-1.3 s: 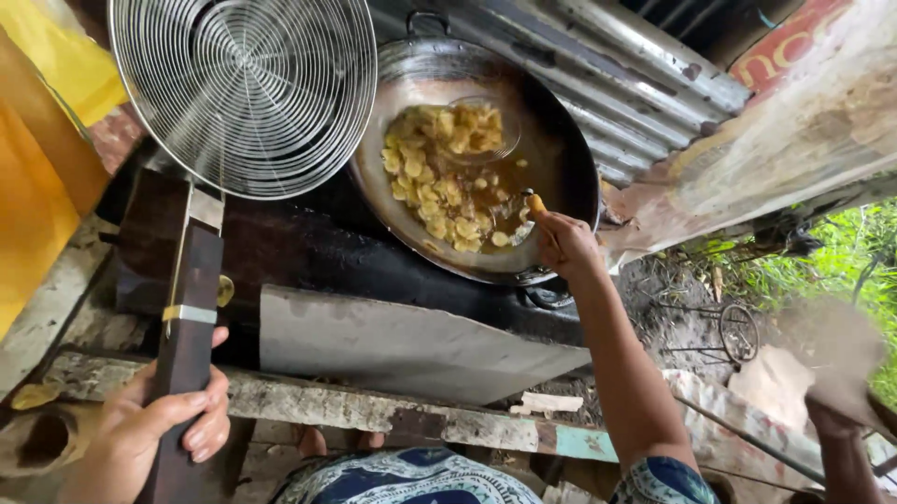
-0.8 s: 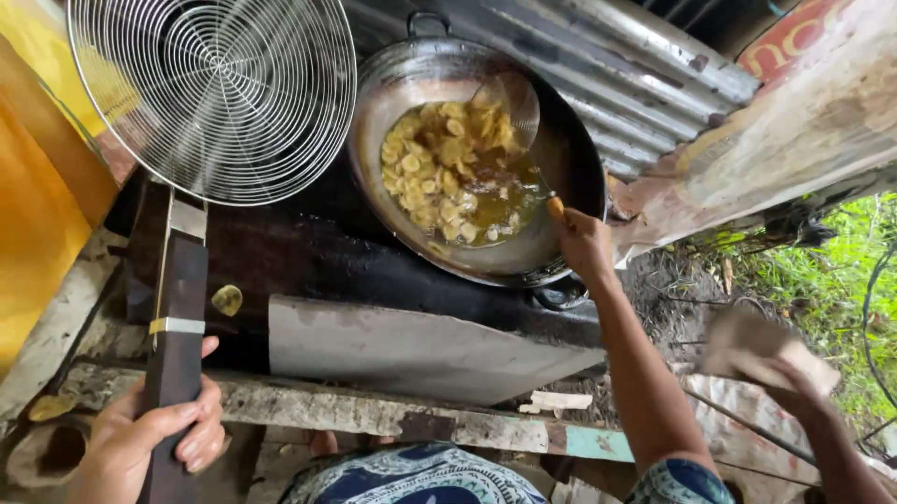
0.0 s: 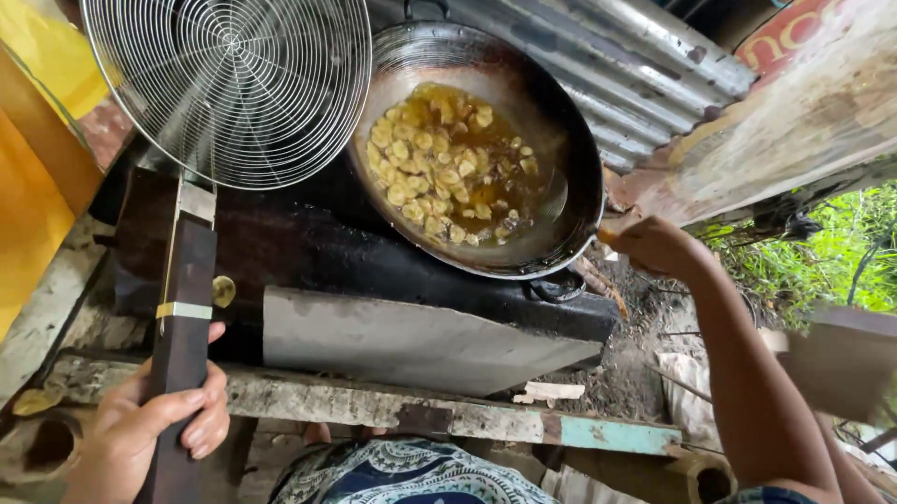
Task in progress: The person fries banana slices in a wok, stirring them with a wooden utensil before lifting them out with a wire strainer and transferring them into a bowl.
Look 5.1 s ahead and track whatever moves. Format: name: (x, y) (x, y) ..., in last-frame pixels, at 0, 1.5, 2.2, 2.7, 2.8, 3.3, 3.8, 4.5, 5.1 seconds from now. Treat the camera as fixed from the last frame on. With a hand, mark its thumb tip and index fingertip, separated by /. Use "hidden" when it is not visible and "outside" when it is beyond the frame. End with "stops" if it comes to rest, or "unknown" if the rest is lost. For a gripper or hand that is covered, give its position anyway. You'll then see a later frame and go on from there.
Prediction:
large wire strainer with dark handle: (213, 133) (231, 127) (207, 130) (214, 137) (218, 135) (215, 128) (207, 131) (211, 139) (211, 143)
small wire skimmer with orange wooden handle: (572, 213) (550, 148) (547, 159) (528, 153) (516, 145) (586, 227) (549, 160) (505, 154) (514, 194)
batch of banana slices: (440, 168) (501, 113) (470, 167) (466, 164) (468, 162) (458, 170) (452, 159) (445, 158) (449, 164)
right hand: (614, 241)/(621, 260) (574, 222)/(562, 227) (578, 226)/(586, 226) (552, 194)/(556, 193) (540, 185)/(535, 180) (616, 263)/(624, 280) (583, 205)/(588, 206) (532, 188)/(536, 191) (553, 226)/(547, 222)

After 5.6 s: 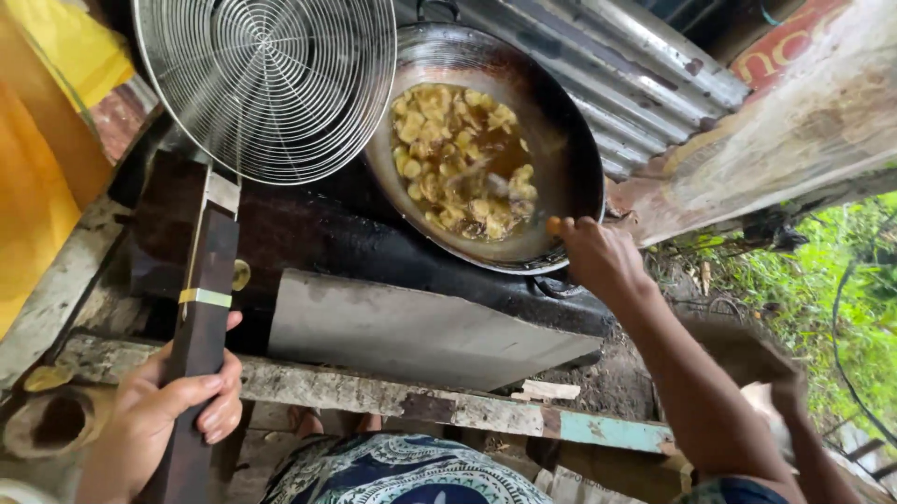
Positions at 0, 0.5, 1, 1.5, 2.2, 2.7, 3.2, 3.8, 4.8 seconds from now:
large wire strainer with dark handle: (240, 129) (212, 134) (217, 131) (223, 139) (242, 130) (240, 124) (253, 128) (263, 124) (282, 107)
small wire skimmer with orange wooden handle: (520, 203) (499, 173) (531, 203) (530, 178) (485, 163) (565, 185) (530, 213) (530, 140) (601, 206)
batch of banana slices: (455, 160) (458, 156) (462, 168) (463, 158) (468, 164) (470, 152) (470, 172) (471, 161) (470, 161)
left hand: (210, 383)/(234, 318) (194, 394)/(216, 327) (197, 388)/(218, 324) (203, 394)/(223, 329) (221, 382)/(242, 319) (220, 375)/(243, 313) (227, 378)/(246, 316) (232, 367)/(251, 307) (243, 356)/(260, 296)
right hand: (578, 235)/(564, 224) (541, 203)/(535, 190) (587, 237)/(565, 222) (581, 208)/(577, 202) (533, 202)/(517, 188) (596, 229)/(584, 222) (577, 259)/(566, 249) (556, 182)/(549, 169) (631, 242)/(635, 263)

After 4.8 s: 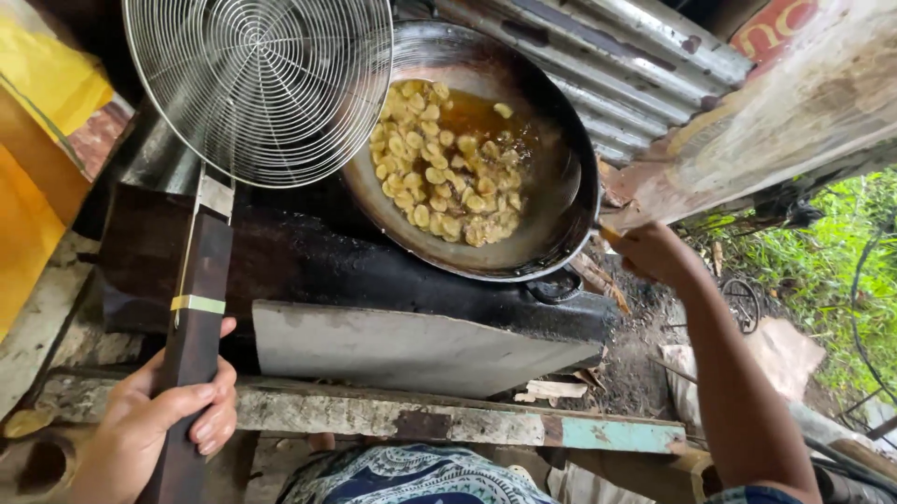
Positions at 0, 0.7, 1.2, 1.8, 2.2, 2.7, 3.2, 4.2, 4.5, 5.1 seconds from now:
large wire strainer with dark handle: (234, 132) (224, 137) (235, 135) (219, 127) (233, 126) (244, 122) (243, 140) (211, 140) stops
small wire skimmer with orange wooden handle: (580, 207) (481, 163) (513, 168) (521, 166) (502, 163) (500, 219) (527, 207) (513, 205) (481, 160) (515, 166)
batch of banana slices: (446, 168) (436, 161) (446, 170) (444, 160) (452, 166) (446, 174) (459, 170) (452, 155) (432, 139) (443, 156)
left hand: (206, 389)/(226, 325) (200, 402)/(221, 334) (207, 396)/(229, 329) (200, 383)/(216, 325) (208, 381)/(228, 316) (213, 368)/(233, 308) (209, 382)/(234, 321) (191, 407)/(210, 339) (185, 420)/(208, 349) (187, 417)/(207, 346)
right hand: (612, 242)/(618, 263) (507, 197)/(507, 211) (541, 214)/(537, 224) (544, 218)/(544, 238) (524, 207)/(527, 204) (529, 247)/(532, 250) (564, 249)/(564, 250) (550, 222)/(545, 234) (503, 189)/(502, 198) (544, 213)/(548, 233)

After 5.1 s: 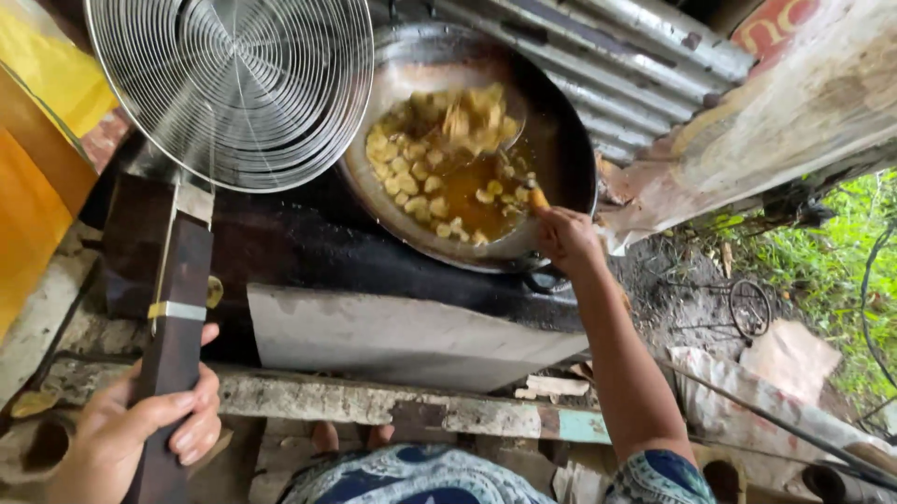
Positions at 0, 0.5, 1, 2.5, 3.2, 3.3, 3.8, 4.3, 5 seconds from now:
large wire strainer with dark handle: (213, 136) (211, 140) (209, 143) (251, 130) (207, 139) (205, 142) (223, 132) (276, 123) (250, 135)
small wire skimmer with orange wooden handle: (514, 161) (516, 161) (479, 187) (522, 209) (461, 168) (476, 156) (502, 164) (567, 223) (575, 191)
batch of banana slices: (443, 151) (442, 154) (438, 170) (473, 161) (454, 163) (451, 162) (457, 162) (469, 171) (450, 170)
left hand: (188, 401)/(210, 333) (187, 406)/(210, 337) (183, 405)/(210, 337) (208, 376)/(233, 315) (181, 400)/(204, 336) (178, 403)/(204, 338) (194, 394)/(219, 327) (225, 373)/(252, 308) (204, 394)/(230, 327)
right hand: (544, 208)/(548, 227) (545, 209)/(552, 211) (514, 222)/(516, 225) (586, 245)/(580, 236) (504, 207)/(490, 198) (517, 190)/(497, 180) (533, 204)/(525, 196) (640, 256)/(614, 247) (593, 229)/(598, 241)

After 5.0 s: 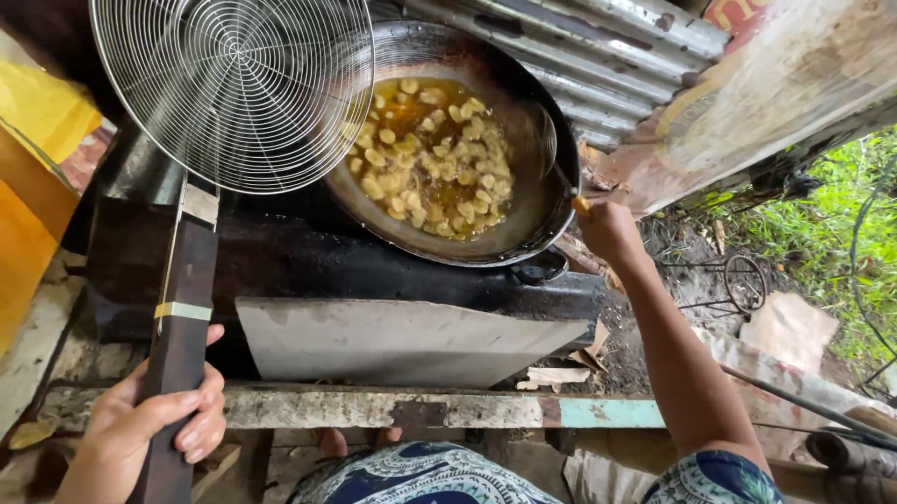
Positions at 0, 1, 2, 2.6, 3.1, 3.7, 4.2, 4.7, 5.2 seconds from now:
large wire strainer with dark handle: (217, 137) (194, 137) (213, 132) (232, 126) (208, 133) (189, 129) (240, 119) (226, 114) (235, 110)
small wire skimmer with orange wooden handle: (556, 171) (463, 150) (501, 156) (483, 152) (508, 201) (460, 151) (509, 152) (515, 142) (510, 176)
batch of banana slices: (430, 160) (430, 141) (436, 143) (428, 171) (423, 157) (420, 126) (461, 105) (439, 137) (438, 144)
left hand: (193, 399)/(216, 332) (178, 405)/(196, 338) (188, 385)/(205, 327) (201, 377)/(219, 319) (186, 389)/(207, 328) (177, 400)/(189, 336) (211, 380)/(223, 317) (202, 362)/(217, 304) (203, 362)/(223, 303)
right hand: (577, 207)/(583, 219) (494, 188)/(488, 202) (528, 195)/(533, 199) (533, 184)/(516, 169) (552, 215)/(552, 226) (495, 193)/(488, 206) (538, 204)/(529, 214) (547, 195)/(547, 193) (543, 220)/(549, 224)

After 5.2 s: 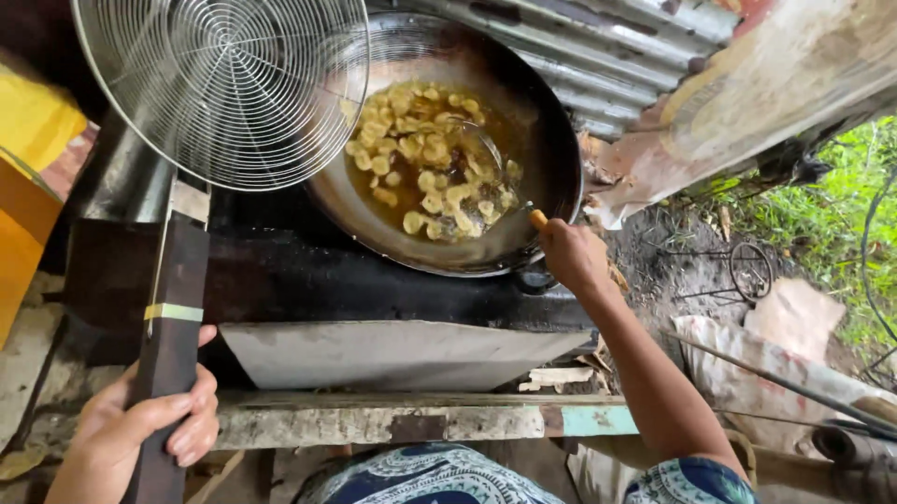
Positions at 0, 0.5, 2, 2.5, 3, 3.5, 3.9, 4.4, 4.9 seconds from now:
large wire strainer with dark handle: (207, 133) (212, 133) (228, 128) (204, 126) (203, 137) (220, 136) (228, 129) (221, 137) (214, 135)
small wire skimmer with orange wooden handle: (506, 186) (497, 235) (526, 215) (485, 183) (499, 156) (485, 204) (533, 201) (515, 215) (490, 197)
left hand: (181, 403)/(203, 336) (180, 401)/(207, 332) (184, 381)/(212, 316) (170, 392)/(200, 323) (172, 401)/(199, 332) (184, 394)/(209, 330) (189, 388)/(216, 322) (188, 395)/(215, 331) (184, 397)/(209, 331)
right hand: (541, 233)/(548, 236) (556, 280)/(543, 255) (587, 253)/(577, 241) (541, 226)/(532, 209) (522, 197)/(518, 185) (539, 237)/(523, 226) (576, 247)/(559, 231) (574, 255)/(564, 244) (535, 238)/(536, 235)

